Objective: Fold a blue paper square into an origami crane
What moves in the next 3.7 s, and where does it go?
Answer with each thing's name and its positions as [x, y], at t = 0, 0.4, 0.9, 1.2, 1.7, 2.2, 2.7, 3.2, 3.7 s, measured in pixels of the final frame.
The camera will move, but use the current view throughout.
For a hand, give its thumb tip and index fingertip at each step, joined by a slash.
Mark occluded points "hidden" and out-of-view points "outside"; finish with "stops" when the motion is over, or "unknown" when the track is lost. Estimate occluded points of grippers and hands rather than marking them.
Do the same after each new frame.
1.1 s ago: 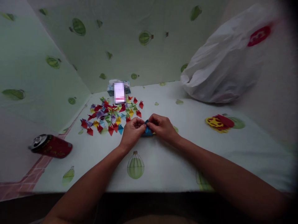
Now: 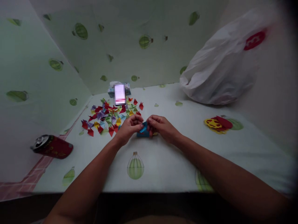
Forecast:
partly folded blue paper crane: [144, 128] [146, 130] [146, 142] [146, 142] [147, 134] [148, 126] [147, 127] [142, 124] [146, 120]
left hand: [146, 126]/[142, 121] [148, 129]/[144, 123] [143, 121]/[141, 118] [138, 118]/[138, 118] [139, 119]/[138, 118] [148, 124]/[146, 124] [148, 124]/[145, 126] [144, 122]/[139, 121] [147, 123]/[145, 120]
right hand: [147, 119]/[149, 125] [145, 125]/[147, 126] [146, 127]/[147, 125] [147, 132]/[148, 133] [147, 136]/[147, 140] [148, 121]/[150, 123] [147, 123]/[148, 125] [145, 127]/[146, 124] [147, 122]/[149, 121]

